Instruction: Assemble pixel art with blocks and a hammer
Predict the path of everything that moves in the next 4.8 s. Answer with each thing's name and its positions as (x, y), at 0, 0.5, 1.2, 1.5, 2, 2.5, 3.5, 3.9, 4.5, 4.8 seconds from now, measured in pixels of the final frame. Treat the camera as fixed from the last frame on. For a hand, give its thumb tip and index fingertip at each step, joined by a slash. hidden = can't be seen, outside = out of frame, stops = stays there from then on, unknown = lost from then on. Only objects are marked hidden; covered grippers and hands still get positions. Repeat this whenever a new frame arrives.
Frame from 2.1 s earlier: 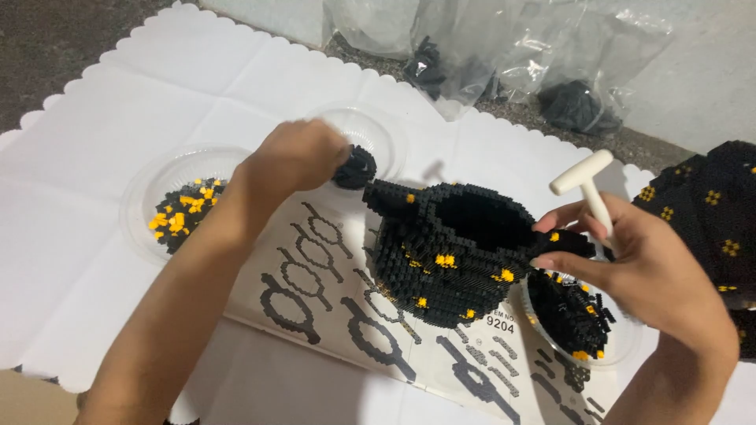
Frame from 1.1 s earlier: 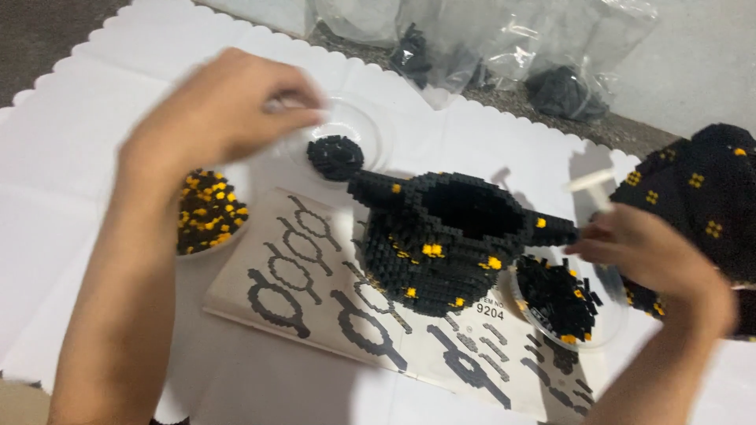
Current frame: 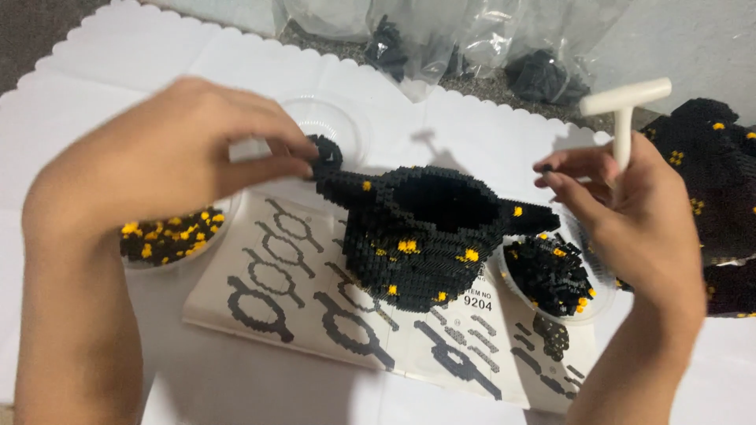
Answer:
small white hammer: (624, 120) (539, 137) (540, 136) (559, 151) (557, 150) (586, 123) (643, 166) (648, 242) (550, 238) (603, 218)
black and yellow hollow block head model with ears: (423, 236) (423, 236) (417, 235) (402, 251) (413, 250) (424, 243) stops
tiny black block: (545, 169) (471, 170) (471, 170) (490, 188) (489, 183) (477, 172) hidden hidden hidden hidden
left hand: (302, 172)/(311, 165) (368, 189)/(372, 170) (345, 195)/(335, 153) (374, 260)/(353, 177) (357, 227)/(350, 174) (192, 43)/(189, 35) (483, 198)/(486, 182) (483, 235)/(500, 211) (300, 170)/(308, 164) (313, 179)/(320, 172)
right hand: (553, 180)/(599, 180) (483, 178)/(530, 193) (485, 173)/(533, 191) (501, 200)/(540, 206) (501, 191)/(544, 200) (490, 185)/(562, 186) (553, 219)/(622, 231) (548, 263)/(611, 289) (523, 270)/(527, 268) (546, 250)/(568, 253)

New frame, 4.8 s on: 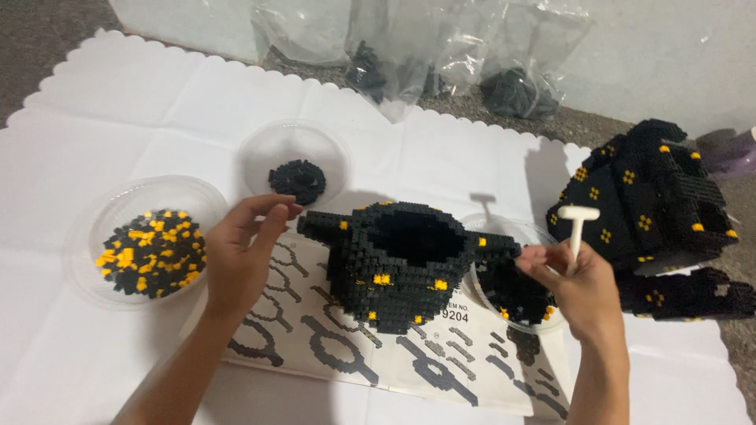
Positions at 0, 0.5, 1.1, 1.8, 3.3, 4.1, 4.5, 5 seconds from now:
small white hammer: (576, 231) (537, 227) (538, 246) (550, 239) (508, 231) (671, 248) (509, 179) (478, 194)
black and yellow hollow block head model with ears: (397, 266) (397, 266) (397, 266) (397, 266) (397, 266) (397, 266) (397, 266) (407, 283)
left hand: (283, 209)/(291, 200) (291, 213)/(300, 204) (288, 214)/(295, 205) (283, 212)/(290, 206) (289, 213)/(295, 206) (299, 197)/(302, 193) (407, 247)/(417, 230) (372, 227)/(384, 212)
right hand: (522, 264)/(543, 266) (509, 265)/(522, 253) (507, 277)/(511, 272) (508, 280)/(518, 258) (513, 265)/(520, 267) (578, 254)/(634, 280) (426, 224)/(491, 242) (428, 239)/(484, 253)

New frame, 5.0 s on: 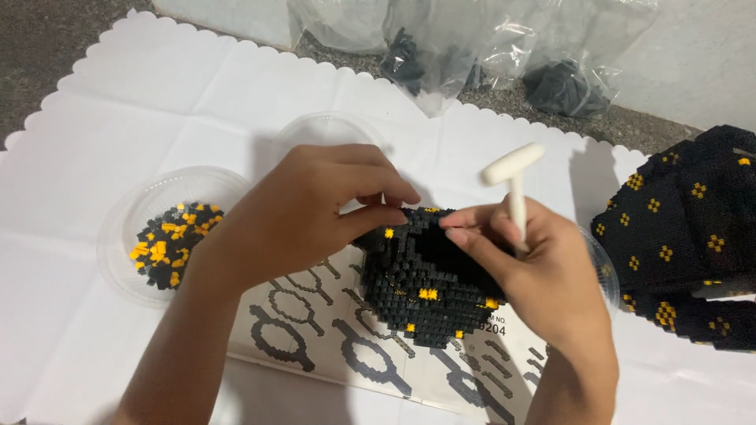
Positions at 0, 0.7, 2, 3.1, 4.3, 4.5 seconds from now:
small white hammer: (516, 189) (461, 190) stops
left hand: (403, 219)/(417, 204) (394, 227)/(401, 230) (397, 224)/(411, 230) (397, 220)/(411, 232) stops
right hand: (459, 234)/(520, 252) (423, 254)/(480, 251) (422, 257)/(481, 251) (423, 256)/(482, 250) (419, 261)/(476, 253) (420, 260)/(476, 254)

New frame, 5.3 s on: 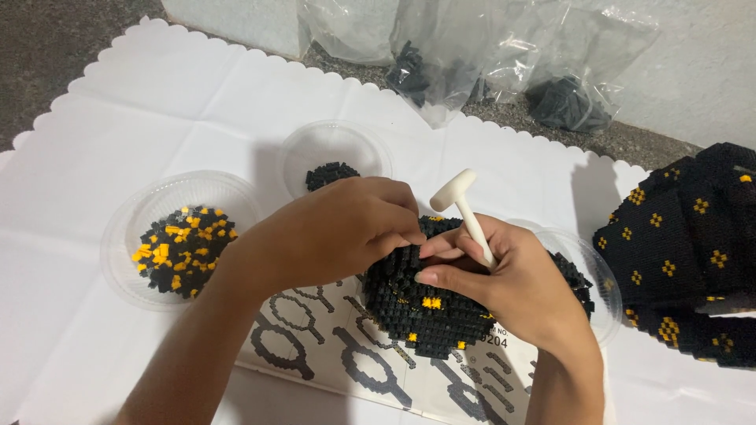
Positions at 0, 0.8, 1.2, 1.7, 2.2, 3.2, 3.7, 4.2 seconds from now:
right hand: (426, 271)/(483, 267) (424, 275)/(452, 271) (424, 272)/(476, 270) (423, 273)/(468, 271) (424, 273)/(479, 269) (425, 274)/(480, 270) (423, 275)/(449, 274) (421, 277)/(435, 270)

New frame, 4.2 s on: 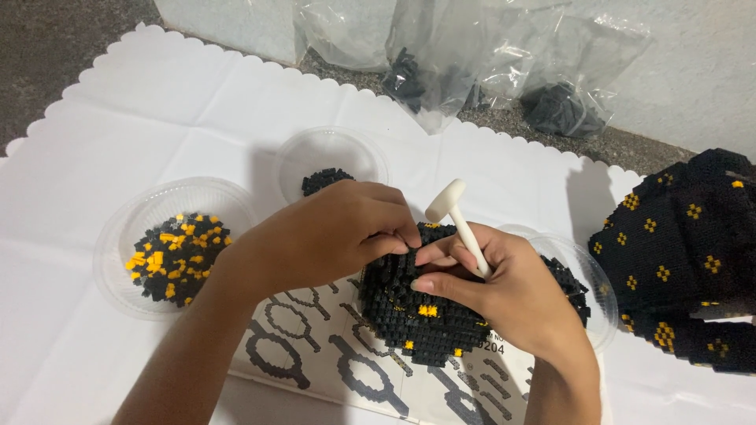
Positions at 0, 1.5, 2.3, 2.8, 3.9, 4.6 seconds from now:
right hand: (419, 281)/(432, 274) (421, 281)/(429, 273) (421, 280)/(444, 281) (422, 282)/(452, 284) (423, 280)/(475, 282) (419, 284)/(423, 271)

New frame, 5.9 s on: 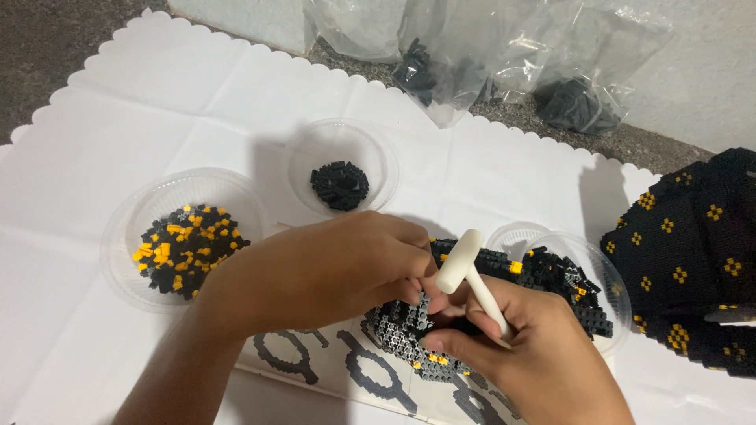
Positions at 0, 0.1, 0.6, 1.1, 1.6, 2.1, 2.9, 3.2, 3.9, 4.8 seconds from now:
small white hammer: (474, 279) (474, 278) (475, 276) (473, 276) (473, 272) (477, 256) (466, 218) (458, 222) (444, 226) (455, 213)
black and yellow hollow block head model with ears: (433, 315) (434, 315) (434, 314) (434, 314) (435, 312) (438, 312) (441, 298) stops
left hand: (413, 285)/(389, 298) (415, 289)/(387, 298) (418, 286)/(395, 297) (418, 287)/(423, 304) (396, 287)/(427, 309) (385, 274)/(399, 292) (405, 257)/(417, 231) (404, 253)/(407, 237) (401, 253)/(405, 239) (402, 251)/(408, 233)
right hand: (425, 342)/(461, 337) (423, 345)/(441, 329) (424, 342)/(447, 328) (423, 337)/(456, 331) (425, 332)/(440, 319) (425, 315)/(425, 292) (486, 255)/(465, 222) (492, 251)/(471, 218) (488, 255)/(468, 255) (488, 248)/(471, 221)

